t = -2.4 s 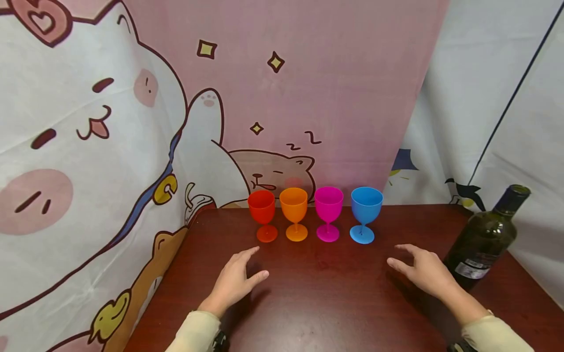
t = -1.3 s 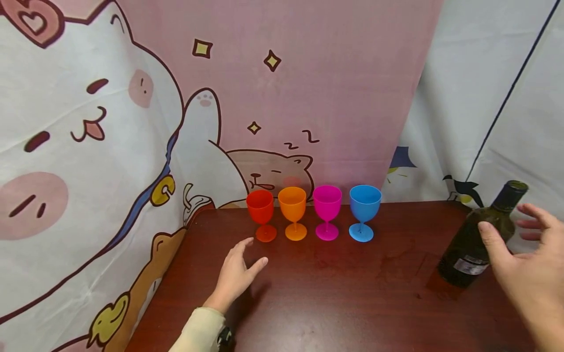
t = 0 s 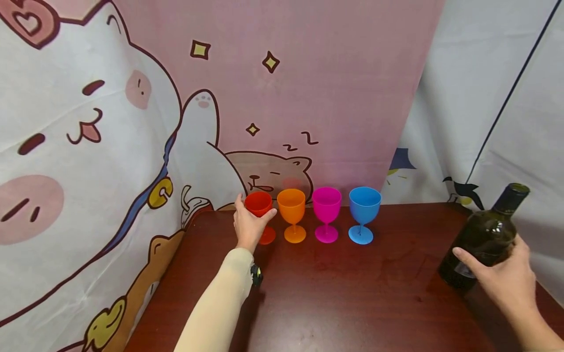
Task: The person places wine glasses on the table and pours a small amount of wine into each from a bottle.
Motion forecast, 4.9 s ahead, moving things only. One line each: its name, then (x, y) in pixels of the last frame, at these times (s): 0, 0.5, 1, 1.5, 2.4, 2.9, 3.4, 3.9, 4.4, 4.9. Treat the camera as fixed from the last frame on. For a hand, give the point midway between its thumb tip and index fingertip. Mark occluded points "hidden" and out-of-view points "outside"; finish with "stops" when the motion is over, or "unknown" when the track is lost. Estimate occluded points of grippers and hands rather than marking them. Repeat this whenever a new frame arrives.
red plastic wine glass: (262, 214) (260, 215) (272, 246) (303, 253) stops
dark green wine bottle: (483, 240) (482, 240) (482, 240) (480, 238) (423, 208) (394, 208) (382, 214) stops
left hand: (264, 201) (263, 204) (279, 232) (308, 240) stops
right hand: (486, 240) (484, 239) (485, 239) (482, 237) (428, 210) (404, 210) (392, 215) (387, 219) (384, 222) (383, 222)

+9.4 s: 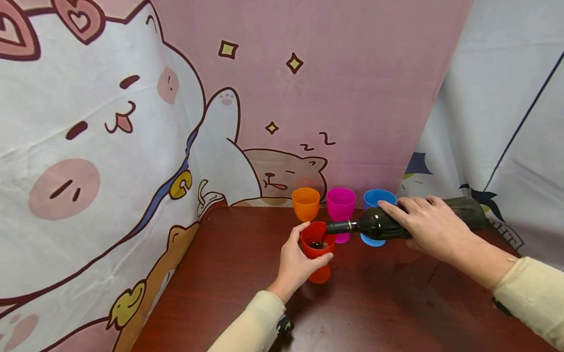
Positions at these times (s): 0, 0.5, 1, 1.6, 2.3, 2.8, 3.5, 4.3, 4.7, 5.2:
red plastic wine glass: (318, 250) (319, 251) (320, 251) (322, 250) (325, 249) (325, 250) (324, 248) (323, 246) (288, 228) (278, 212)
dark green wine bottle: (400, 221) (398, 222) (370, 230) (459, 203) (508, 237) (486, 242) (482, 245) stops
left hand: (326, 238) (326, 239) (327, 238) (327, 239) (327, 239) (326, 238) (327, 239) (322, 238) (286, 219) (276, 203)
right hand: (398, 224) (398, 225) (380, 233) (450, 210) (506, 233) (485, 241) (481, 240) (486, 245) stops

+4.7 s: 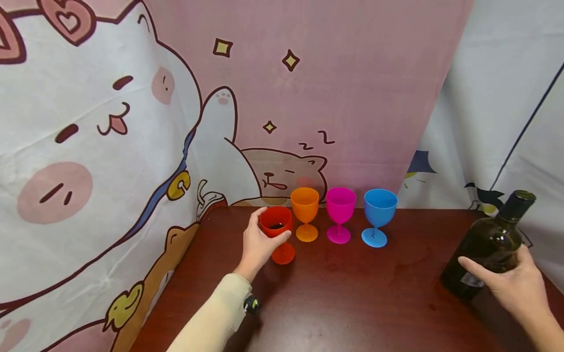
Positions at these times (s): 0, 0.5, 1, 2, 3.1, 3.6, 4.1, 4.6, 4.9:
red plastic wine glass: (279, 232) (270, 214) stops
orange plastic wine glass: (305, 213) (305, 213) (305, 213) (305, 213) (306, 212) (311, 238) (323, 248) stops
dark green wine bottle: (485, 247) (486, 248) (486, 248) (485, 249) (486, 249) (485, 248) (486, 249) (480, 244) (461, 234)
left hand: (284, 220) (274, 204) (276, 205) (281, 197) (315, 197) (321, 225) (332, 233) stops
right hand: (491, 247) (488, 248) (487, 250) (487, 250) (489, 249) (488, 249) (485, 243) (480, 244) (466, 236)

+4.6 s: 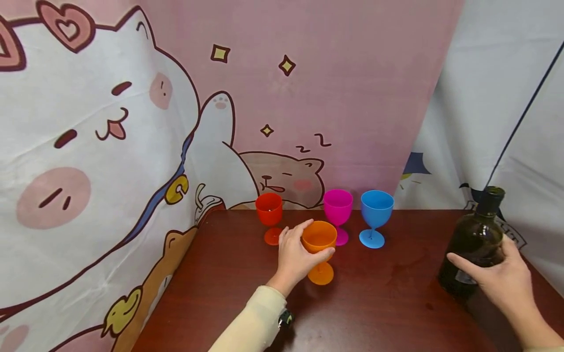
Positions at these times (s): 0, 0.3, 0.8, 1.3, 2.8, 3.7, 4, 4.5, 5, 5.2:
dark green wine bottle: (474, 243) (456, 233) (433, 209) (409, 197) (400, 205) stops
right hand: (475, 243) (461, 235) (440, 212) (418, 198) (398, 209) stops

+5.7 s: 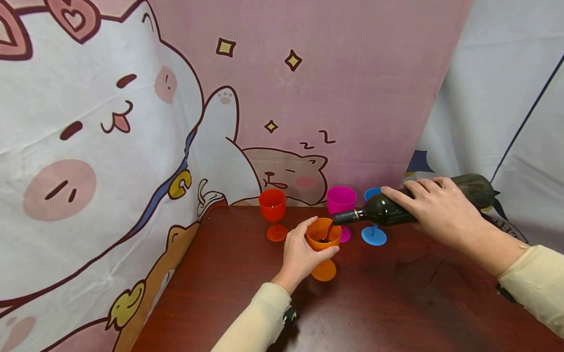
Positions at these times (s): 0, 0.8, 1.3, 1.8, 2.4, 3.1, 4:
orange plastic wine glass: (324, 247) (322, 246) (325, 241) (336, 233) (321, 212) (318, 208) (318, 208)
magenta plastic wine glass: (341, 207) (341, 207) (341, 207) (341, 207) (341, 207) (341, 207) (337, 239)
dark green wine bottle: (407, 203) (385, 214) (475, 224) (509, 252) stops
right hand: (404, 205) (392, 216) (473, 223) (504, 250) stops

